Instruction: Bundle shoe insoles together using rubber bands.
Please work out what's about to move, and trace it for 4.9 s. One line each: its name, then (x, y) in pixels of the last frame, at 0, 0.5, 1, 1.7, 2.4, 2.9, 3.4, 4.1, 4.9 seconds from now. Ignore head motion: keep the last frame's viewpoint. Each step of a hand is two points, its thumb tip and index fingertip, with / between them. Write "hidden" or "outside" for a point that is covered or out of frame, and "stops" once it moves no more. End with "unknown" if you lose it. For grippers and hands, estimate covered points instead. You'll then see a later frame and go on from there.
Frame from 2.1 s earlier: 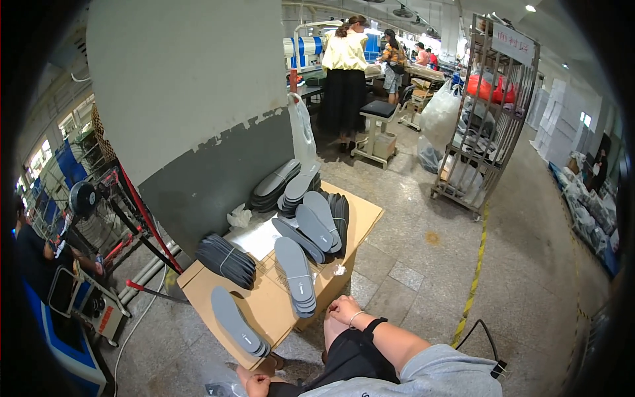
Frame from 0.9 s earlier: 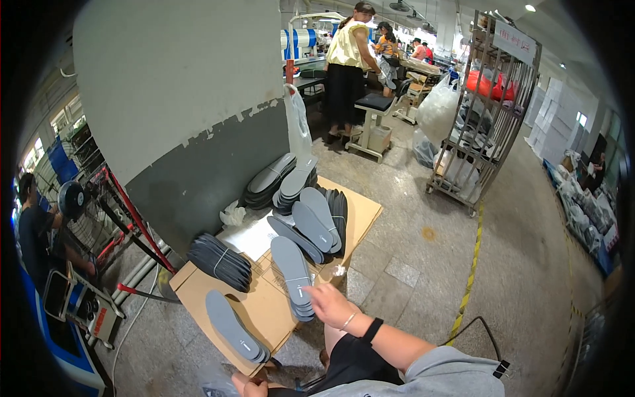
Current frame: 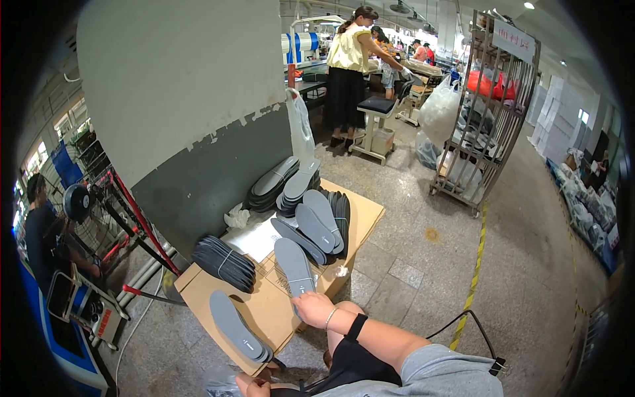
stack of grey insoles: (297, 274) (297, 274) (297, 274) (297, 274) (297, 274) (292, 281) (290, 284) (264, 292) (254, 330)
stack of grey insoles: (238, 328) (238, 328) (238, 328) (238, 328) (238, 328) (236, 328) (232, 331) (217, 333) (265, 360)
white rubber band: (301, 280) (301, 280) (301, 280) (301, 280) (301, 280) (295, 285) (295, 289) (276, 307) (266, 326)
left hand: (265, 380)/(260, 378) (265, 385)/(263, 384) (264, 374)/(258, 370) (265, 378)/(257, 373) (207, 349)/(207, 347) (243, 325)/(234, 324) (235, 332)/(232, 325) (240, 343)/(217, 326) (252, 374)/(248, 346)
right hand: (301, 309)/(301, 306) (326, 296)/(325, 293) (340, 336)/(346, 308) (337, 333)/(345, 307) (319, 277)/(327, 278) (294, 292)/(312, 280) (294, 295)/(302, 286) (277, 310)/(283, 286) (277, 334)/(257, 313)

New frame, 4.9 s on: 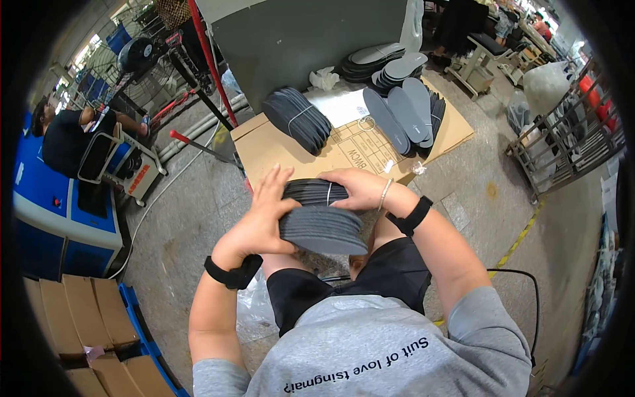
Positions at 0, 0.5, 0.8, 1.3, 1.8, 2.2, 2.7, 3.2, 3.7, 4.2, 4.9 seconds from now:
stack of grey insoles: (316, 193) (333, 173) (319, 179) (332, 180) (332, 180) (332, 180) (340, 179) (334, 178) (311, 190) (290, 190) (296, 199)
stack of grey insoles: (321, 230) (279, 189) (273, 197) (292, 188) (298, 210) (303, 201) (317, 182) (307, 183) (276, 197) (255, 193) (271, 199)
white rubber band: (329, 193) (333, 174) (326, 182) (337, 180) (337, 180) (334, 183) (332, 189) (329, 198) (325, 209) (318, 251) (304, 245)
left hand: (290, 245)/(299, 210) (280, 221)/(277, 190) (259, 198)/(278, 188) (288, 191)/(289, 186) (287, 199)/(298, 192) (279, 181)/(295, 175) (312, 164)/(312, 170) (297, 164)/(311, 167) (262, 179)/(282, 172) (243, 175)/(257, 168) (266, 193)/(276, 182)
right hand: (333, 208)/(320, 178) (336, 178)/(335, 169) (330, 182)/(329, 182) (303, 211)/(321, 172) (314, 218)/(306, 211) (340, 185)/(340, 177) (346, 185)/(344, 182) (331, 191)/(336, 188) (336, 224)/(341, 214) (332, 277)/(326, 272) (341, 248)/(349, 244)

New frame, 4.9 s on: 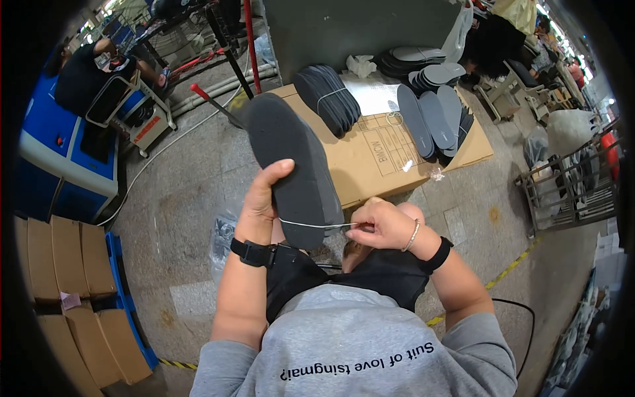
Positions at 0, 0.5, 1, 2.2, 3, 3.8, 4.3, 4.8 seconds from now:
stack of grey insoles: (323, 176) (321, 171) (342, 196) (403, 137) (292, 120) (292, 120) (292, 120) hidden
stack of grey insoles: (292, 171) (284, 165) (315, 193) (386, 137) (383, 133) (383, 133) (383, 133) hidden
white rubber band: (316, 225) (306, 241) (340, 185) (395, 136) (358, 139) hidden hidden hidden
clear plastic bag: (222, 243) (222, 243) (222, 243) (222, 243) (222, 243) (221, 237) (194, 217) (154, 210)
left hand: (289, 163)/(299, 155) (282, 174)/(300, 155) (323, 206)/(322, 177) (297, 215)/(301, 210) (262, 276)/(259, 280) (265, 262)/(272, 271) (214, 260)/(214, 260) (154, 221)/(158, 221)
right hand: (351, 236)/(359, 234) (329, 242)/(331, 245) (352, 167)/(352, 183) (378, 155)/(419, 131) (318, 172)/(311, 141) (306, 189)/(302, 164) (297, 187)/(288, 167) (215, 256)/(209, 251)

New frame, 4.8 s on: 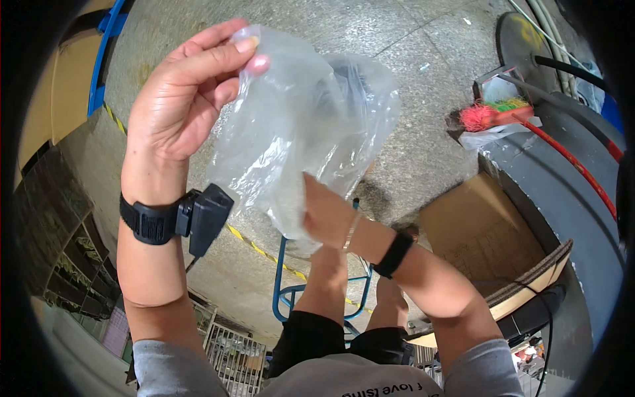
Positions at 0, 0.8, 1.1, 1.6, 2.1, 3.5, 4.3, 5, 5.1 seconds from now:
banded bundle of dark insoles: (342, 89) (342, 89) (342, 89) (315, 92) (363, 109) (433, 185) (445, 376) (467, 348) (467, 348)
clear plastic bag: (303, 134) (293, 110) (330, 128) (356, 139) (382, 156) (443, 170) (425, 241) stops
left hand: (243, 45)/(257, 27) (278, 121)/(258, 106) (332, 132)/(335, 118) (314, 99)/(304, 70) (354, 132)/(345, 97) (410, 203)/(442, 126) (418, 382)/(442, 348) (350, 235)/(328, 204) (280, 191)/(256, 182)
right hand: (299, 212)/(293, 178) (278, 146)/(275, 137) (422, 55)/(413, 66) (494, 86)/(480, 76) (532, 108)/(529, 85) (537, 204)/(537, 197) (437, 364)/(459, 337) (518, 300)/(545, 304) (522, 313)/(546, 317)

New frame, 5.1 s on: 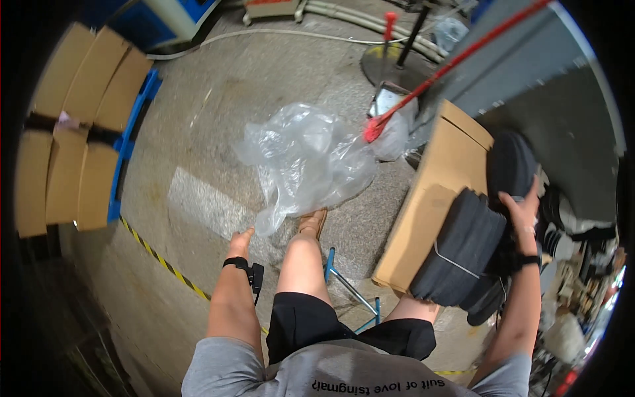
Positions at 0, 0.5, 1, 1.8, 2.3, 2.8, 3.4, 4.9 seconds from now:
stack of grey insoles: (489, 296) (489, 296) (489, 296) (489, 296) (500, 279) (522, 286) (469, 257) (338, 274)
stack of grey insoles: (476, 295) (476, 295) (476, 295) (476, 295) (503, 274) (539, 280) (505, 273) (331, 251)
white rubber band: (503, 285) (503, 285) (503, 285) (503, 285) (497, 276) (537, 270) (483, 259) (336, 247)
banded bundle of dark insoles: (512, 174) (507, 123) (232, 150) (342, 181) hidden hidden hidden hidden
clear plastic bag: (306, 164) (292, 156) (247, 125) (317, 205) (421, 290) (399, 307) (355, 303) (291, 296)
left hand: (254, 225)/(240, 230) (271, 228)/(275, 232) (241, 199)/(225, 178) (326, 346)/(368, 336) (320, 295)/(316, 242) (313, 304)/(300, 257) (313, 310)/(301, 266) (331, 331)/(324, 297)
right hand: (505, 194)/(536, 174) (506, 178)/(542, 118) (247, 135)/(248, 142) (325, 206)/(355, 185) (492, 274)/(527, 271) (540, 297)/(542, 275) (514, 290)/(502, 274) (342, 273)/(354, 242)

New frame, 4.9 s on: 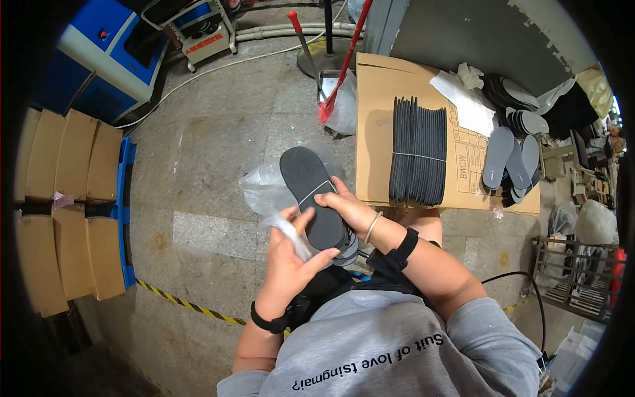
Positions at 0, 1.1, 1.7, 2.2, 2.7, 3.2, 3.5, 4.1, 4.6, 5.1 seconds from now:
stack of grey insoles: (327, 216) (349, 256) (305, 199) (313, 183) (317, 183) (313, 201) (291, 207) (302, 209) (294, 196) (333, 236)
stack of grey insoles: (313, 197) (325, 228) (331, 182) (340, 170) (351, 168) (291, 202) (268, 215) (276, 215) (315, 167) (321, 218)
white rubber band: (315, 191) hidden (325, 196) (325, 173) (329, 174) (307, 219) (302, 226) (301, 234) (304, 171) (317, 220)
clear plastic bag: (268, 197) (304, 186) (268, 209) (269, 200) (267, 202) (254, 208) (248, 214) (253, 215) (258, 206) (279, 170)
left hand: (328, 248)/(307, 214) (305, 209)/(313, 218) (267, 210)/(290, 218) (330, 240)/(312, 208) (353, 248)/(325, 202) (317, 224)/(297, 188) (305, 222)/(304, 198) (306, 225)/(307, 195) (249, 212)/(266, 219) (243, 209)/(265, 218)
right hand: (319, 197)/(329, 183) (319, 214)/(309, 227) (354, 188)/(335, 190) (375, 165)/(343, 167) (370, 168)/(326, 176) (334, 215)/(340, 160) (312, 244)/(333, 169) (312, 245)/(333, 173) (345, 162)/(329, 169) (323, 234)/(334, 201)

